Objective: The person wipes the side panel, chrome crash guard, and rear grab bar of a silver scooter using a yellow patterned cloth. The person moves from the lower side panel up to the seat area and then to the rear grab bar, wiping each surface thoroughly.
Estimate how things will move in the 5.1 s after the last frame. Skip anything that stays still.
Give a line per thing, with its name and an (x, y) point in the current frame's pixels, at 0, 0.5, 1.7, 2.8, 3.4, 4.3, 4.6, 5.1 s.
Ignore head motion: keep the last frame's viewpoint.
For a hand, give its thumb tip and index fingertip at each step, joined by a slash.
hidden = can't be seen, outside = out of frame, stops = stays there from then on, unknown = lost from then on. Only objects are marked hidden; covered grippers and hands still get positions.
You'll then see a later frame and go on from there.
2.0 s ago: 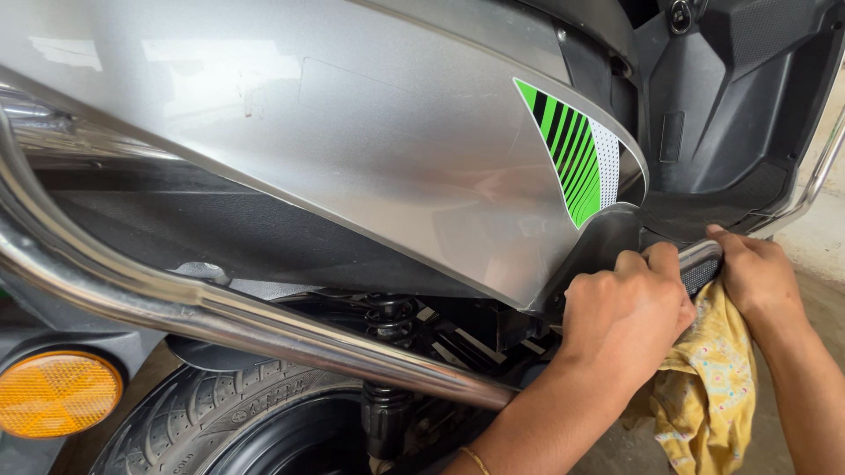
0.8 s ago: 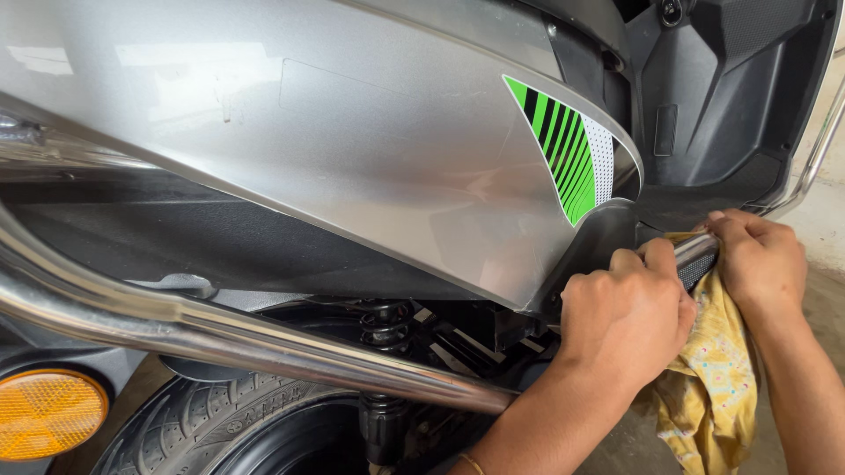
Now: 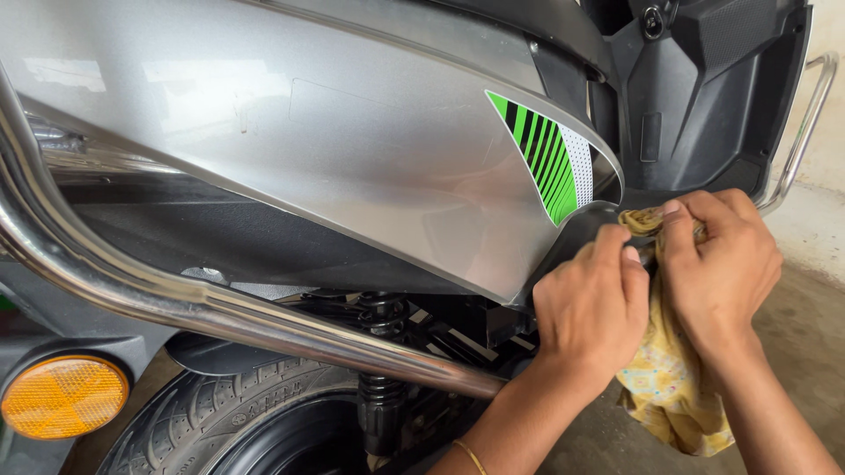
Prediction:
yellow patterned cloth: (667, 363) (612, 401) (657, 364) (572, 434) (734, 317) (642, 297) (629, 318) (605, 373)
left hand: (632, 253)/(623, 241) (595, 225)/(607, 224) (610, 234)/(609, 236) (631, 226)/(646, 226) (717, 224)/(678, 169) (601, 221)/(596, 197) (595, 222)/(595, 194) (610, 216)/(602, 153)
right hand: (678, 208)/(675, 213) (616, 272)/(614, 262) (692, 212)/(695, 217) (562, 359)/(573, 347) outside/(817, 141) (626, 194)/(650, 151) (589, 206)/(630, 145) (556, 215)/(598, 117)

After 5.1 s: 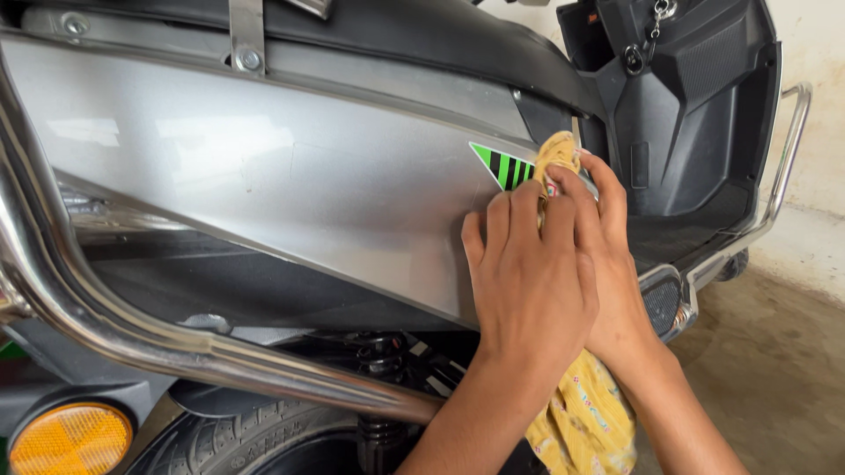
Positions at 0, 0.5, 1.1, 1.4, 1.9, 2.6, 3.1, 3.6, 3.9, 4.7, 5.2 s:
yellow patterned cloth: (581, 402) (606, 391) (617, 386) (620, 381) (598, 394) (592, 352) (592, 318) (609, 278) (617, 287) (604, 220) (606, 233)
left hand: (577, 252)/(564, 196) (594, 256)/(584, 213) (594, 274)/(589, 213) (599, 282)/(599, 244) (605, 211)/(589, 143) (572, 198)/(545, 138) (545, 182)/(515, 138) (528, 162)/(504, 130) (521, 171)/(478, 106) (548, 218)/(504, 135) (538, 218)/(507, 148)
right hand: (529, 253)/(559, 163) (571, 218)/(610, 161) (593, 224)/(616, 184) (585, 223)/(593, 158) (526, 189)/(528, 122) (566, 202)/(584, 153) (608, 197)/(581, 157) (602, 152)/(598, 103) (578, 156)/(582, 143) (525, 138)/(555, 102) (538, 146)/(553, 126)

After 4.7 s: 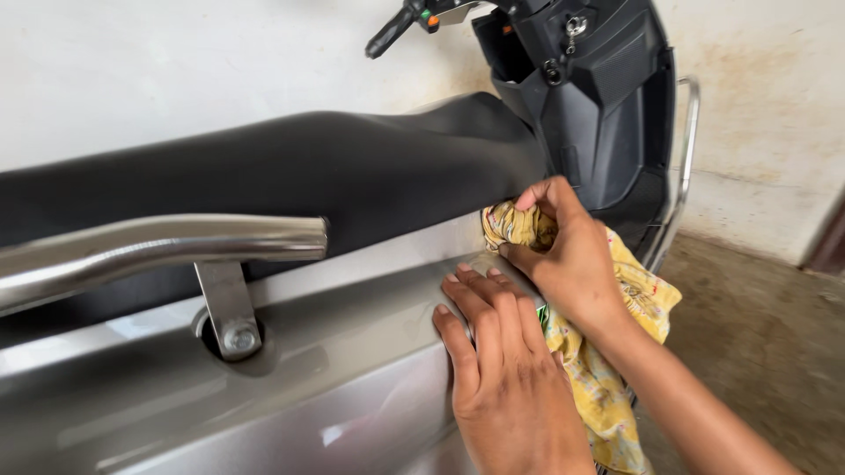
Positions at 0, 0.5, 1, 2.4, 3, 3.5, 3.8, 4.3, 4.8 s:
yellow patterned cloth: (601, 336) (592, 321) (583, 330) (595, 331) (563, 388) (563, 370) (567, 357) (564, 388) (560, 389)
left hand: (546, 339)/(485, 261) (534, 339)/(489, 270) (523, 340)/(489, 267) (542, 361)/(495, 282) (483, 379)/(446, 291) (490, 396)/(452, 297) (485, 390)/(449, 295) (472, 383)/(450, 293) (487, 369)/(448, 289)
right hand: (500, 244)/(524, 205) (506, 232)/(516, 205) (508, 235)/(518, 209) (478, 238)/(518, 218) (433, 258)/(453, 243) (469, 237)/(499, 211) (502, 228)/(530, 206) (457, 248)/(480, 232) (438, 255)/(459, 238)

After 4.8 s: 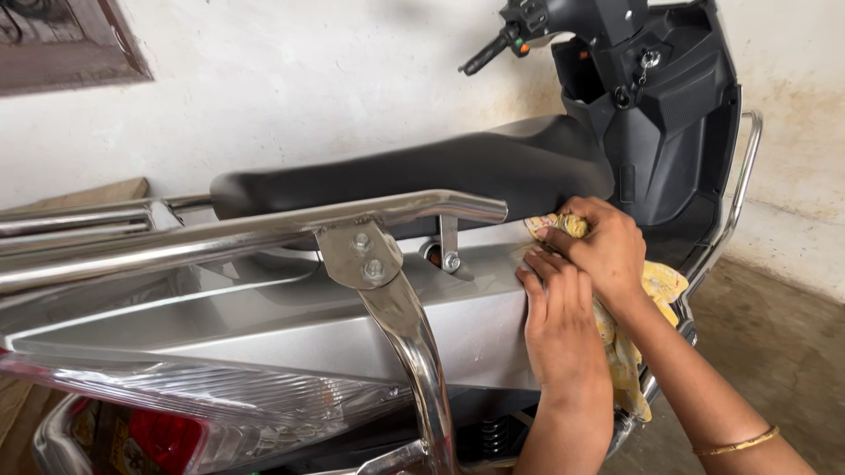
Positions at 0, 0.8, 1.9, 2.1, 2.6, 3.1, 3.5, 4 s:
yellow patterned cloth: (623, 330) (636, 328) (600, 327) (603, 323) (593, 330) (607, 330) (618, 332) (616, 314)
left hand: (573, 309)/(555, 251) (577, 298)/(558, 258) (501, 294)/(495, 262) (505, 300)/(500, 266) (515, 311)/(502, 256) (517, 311)/(514, 254) (516, 314)/(514, 250) (515, 323)/(508, 257)
right hand: (545, 230)/(559, 221) (578, 225)/(599, 213) (558, 213)/(583, 196) (554, 214)/(574, 201) (507, 232)/(523, 217) (547, 223)/(559, 206) (582, 220)/(604, 202) (531, 239)/(537, 219)

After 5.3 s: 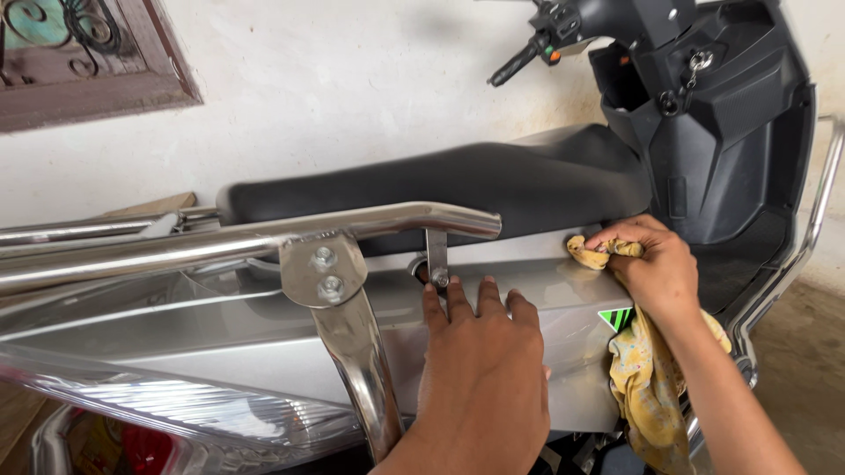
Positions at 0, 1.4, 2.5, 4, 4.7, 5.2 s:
yellow patterned cloth: (647, 363) (640, 361) (574, 404) (588, 399) (580, 362) (600, 378)
left hand: (533, 375)/(503, 295) (515, 371)/(483, 304) (498, 361)/(495, 303) (500, 350)/(498, 317) (522, 374)/(494, 312) (505, 364)/(494, 314)
right hand: (607, 262)/(589, 236) (561, 262)/(563, 244) (514, 297)/(504, 279) (613, 342)/(664, 306) (556, 372)/(587, 329) (596, 372)/(638, 337)

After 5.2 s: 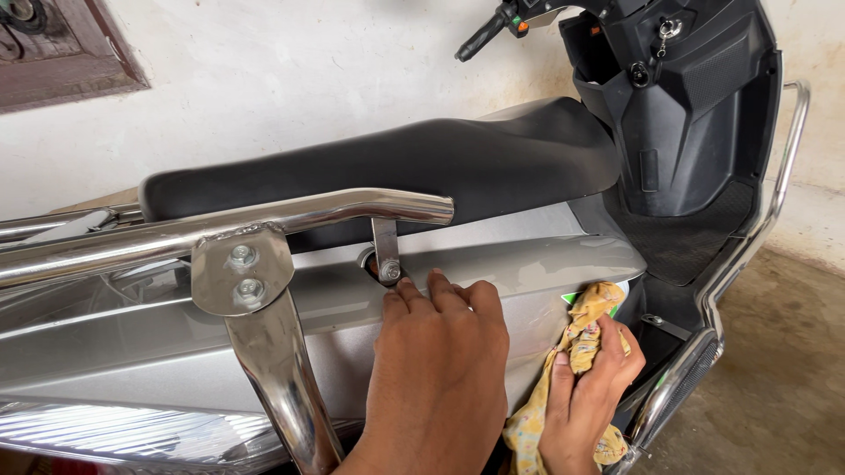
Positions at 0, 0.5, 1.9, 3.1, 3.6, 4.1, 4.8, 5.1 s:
yellow patterned cloth: (568, 363) (575, 398) (578, 385) (563, 421) (548, 421) (572, 404) outside (459, 437)
left hand: (460, 357)/(447, 304) (455, 356)/(450, 307) (457, 365)/(446, 311) (468, 371)/(504, 280) (484, 372)/(521, 311) (486, 363)/(517, 303) (507, 343)/(499, 307) outside/(514, 468)
right hand: (564, 357)/(605, 319) (593, 356)/(633, 323) (592, 388)/(612, 366) (589, 369)/(604, 341) (574, 361)/(606, 322) (594, 353)/(604, 323) outside outside/(489, 464)

